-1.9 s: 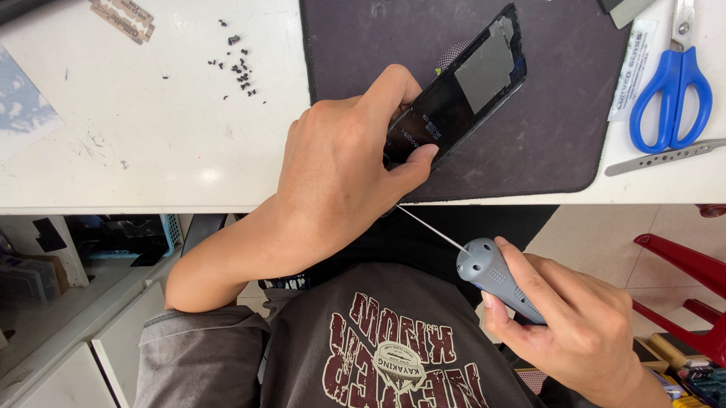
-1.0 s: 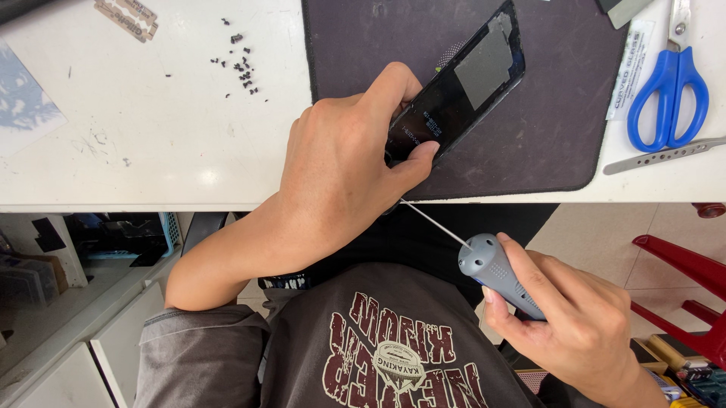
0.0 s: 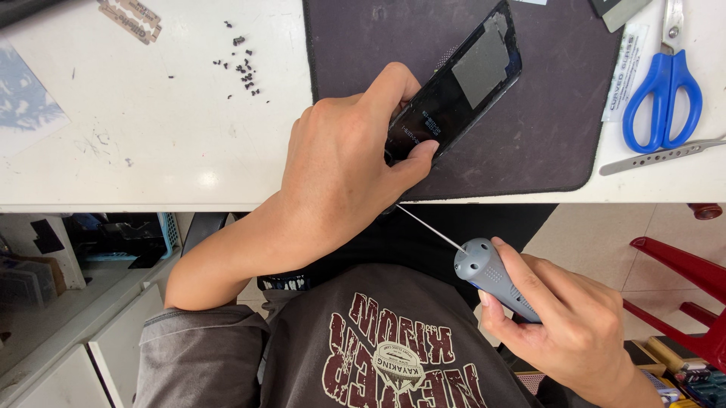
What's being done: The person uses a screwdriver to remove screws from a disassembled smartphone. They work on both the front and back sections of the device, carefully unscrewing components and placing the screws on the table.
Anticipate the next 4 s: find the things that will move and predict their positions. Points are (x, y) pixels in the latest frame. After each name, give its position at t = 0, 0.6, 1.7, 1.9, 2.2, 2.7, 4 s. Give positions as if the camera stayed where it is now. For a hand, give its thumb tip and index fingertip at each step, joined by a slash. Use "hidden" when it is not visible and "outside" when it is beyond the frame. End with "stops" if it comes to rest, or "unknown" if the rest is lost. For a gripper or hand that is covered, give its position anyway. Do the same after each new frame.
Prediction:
gray electric screwdriver: (496, 279) (552, 291) (545, 251) (533, 236) (512, 238) (503, 234) (614, 245)
black phone back cover: (447, 104) (461, 113) (320, 122) (87, 168) outside outside hidden
opened smartphone with exposed battery: hidden hidden outside outside outside outside (470, 98)
left hand: (428, 142)/(406, 107) (432, 144)/(407, 99) (284, 144)/(281, 120) (48, 189)/(32, 145) outside outside (447, 160)/(465, 14)
right hand: (487, 292)/(500, 245) (543, 296)/(567, 249) (580, 252)/(522, 238) (563, 229)/(513, 218) (535, 230)/(494, 216) (521, 227)/(484, 211) (599, 248)/(633, 216)

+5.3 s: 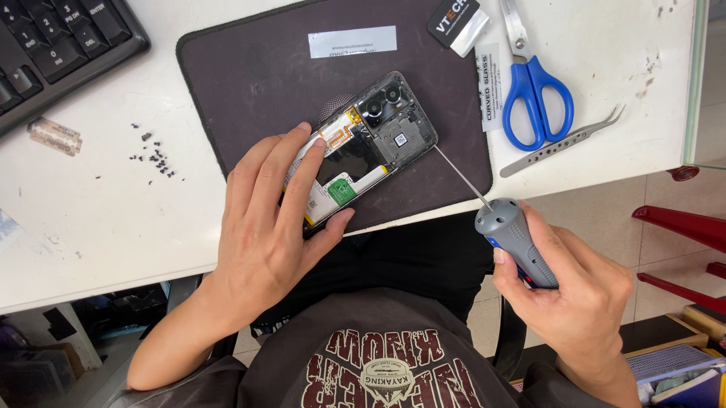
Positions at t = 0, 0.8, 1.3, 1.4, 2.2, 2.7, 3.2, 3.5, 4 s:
gray electric screwdriver: (515, 240) (508, 240) (514, 239) (514, 241) (497, 250) (490, 254) (479, 257) stops
right hand: (502, 248)/(525, 205) (495, 250)/(517, 207) (499, 248)/(522, 205) (499, 250)/(522, 206) (485, 261)/(504, 217) (479, 264)/(494, 218) (470, 268)/(482, 223) stops

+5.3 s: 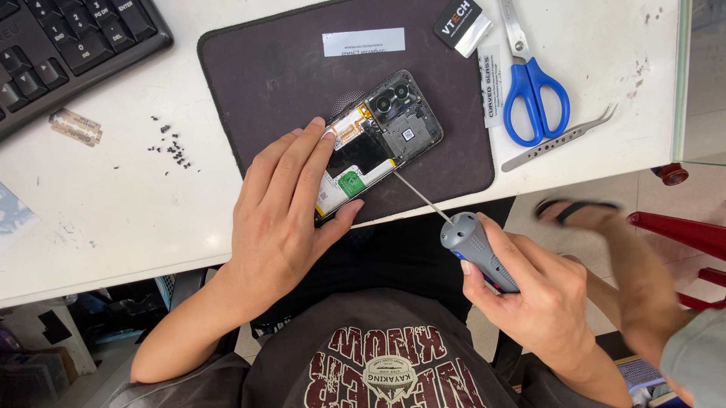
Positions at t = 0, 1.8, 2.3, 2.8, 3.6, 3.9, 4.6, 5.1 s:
gray electric screwdriver: (478, 250) (478, 250) (477, 249) (474, 251) (477, 247) (485, 255) (470, 276) (487, 251)
opened smartphone with exposed battery: hidden (358, 149) (357, 148) (358, 150) (359, 152) (362, 154) (335, 162) (335, 162)
right hand: (470, 260)/(481, 217) (468, 260)/(479, 217) (466, 258)/(479, 216) (465, 261)/(476, 219) (466, 256)/(479, 216) (474, 266)/(486, 224) (464, 284)/(469, 244) (481, 256)/(489, 222)

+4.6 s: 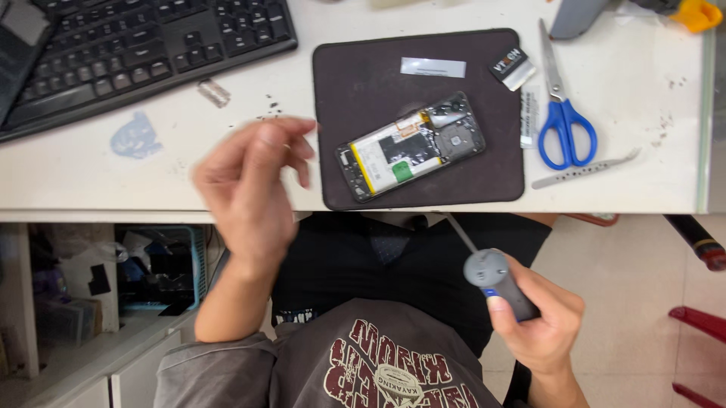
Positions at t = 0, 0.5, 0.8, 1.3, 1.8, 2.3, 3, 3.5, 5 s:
gray electric screwdriver: (498, 282) (518, 268) (516, 266) (505, 271) (500, 270) (494, 268) (484, 270) stops
opened smartphone with exposed battery: (411, 147) (411, 147) (411, 147) (429, 146) stops
left hand: (288, 134)/(313, 139) (248, 113)/(249, 92) (317, 167)/(306, 114) (391, 214)/(396, 148) (386, 214)/(398, 160) (387, 212)/(406, 164) stops
right hand: (491, 288)/(502, 255) (511, 271)/(524, 243) (507, 270)/(525, 244) (494, 275)/(512, 240) (489, 272)/(508, 239) (483, 271)/(503, 238) (474, 274)/(493, 240) stops

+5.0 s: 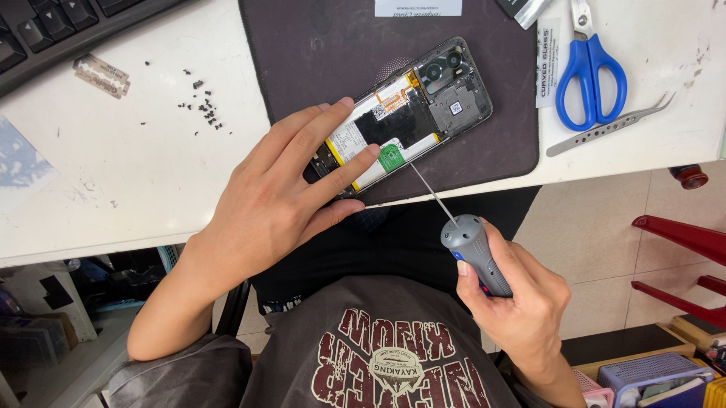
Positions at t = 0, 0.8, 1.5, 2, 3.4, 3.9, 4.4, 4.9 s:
gray electric screwdriver: (475, 253) (476, 253) (471, 253) (470, 254) (460, 256) (461, 259) (470, 271) (459, 293)
left hand: (358, 211)/(373, 151) (360, 209)/(373, 152) (360, 209)/(373, 151) (358, 211)/(372, 151) (357, 210)/(373, 151) (356, 210)/(372, 150) (371, 233)/(371, 170) (401, 236)/(417, 235)
right hand: (463, 258)/(481, 220) (464, 257)/(481, 218) (460, 258)/(477, 220) (458, 259)/(476, 221) (450, 263)/(466, 223) (448, 264)/(465, 225) (460, 277)/(475, 237) (452, 304)/(463, 255)

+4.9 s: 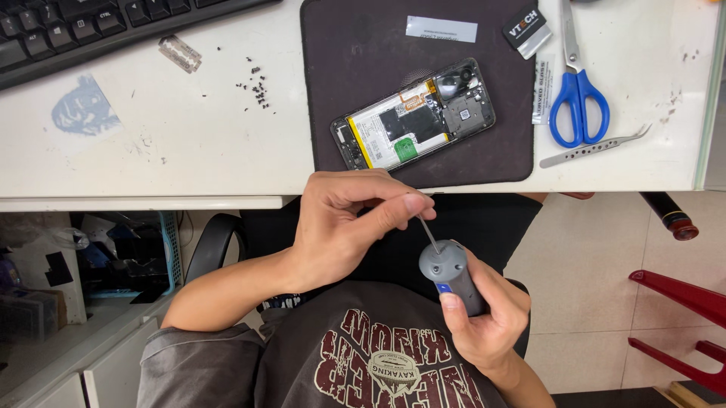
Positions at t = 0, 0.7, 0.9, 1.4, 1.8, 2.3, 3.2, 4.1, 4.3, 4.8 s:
gray electric screwdriver: (451, 275) (448, 263) (442, 267) (431, 274) (422, 283) (426, 282) (438, 293) (447, 299) (448, 295) (455, 291)
left hand: (407, 203)/(420, 205) (244, 113)/(205, 53) (295, 128)/(288, 91) (392, 151)/(412, 164) (384, 139)/(401, 179) (407, 205)/(416, 195) (425, 344)/(449, 274) (418, 324)/(446, 279) (419, 314)/(446, 275) (421, 305)/(442, 262)
right hand: (444, 283)/(459, 243) (480, 245)/(424, 232) (473, 243)/(412, 232) (461, 246)/(398, 243) (450, 257)/(386, 255) (460, 267)/(397, 253) (463, 314)/(428, 257) (430, 316)/(458, 263) (431, 310)/(457, 261) (436, 296)/(468, 256)

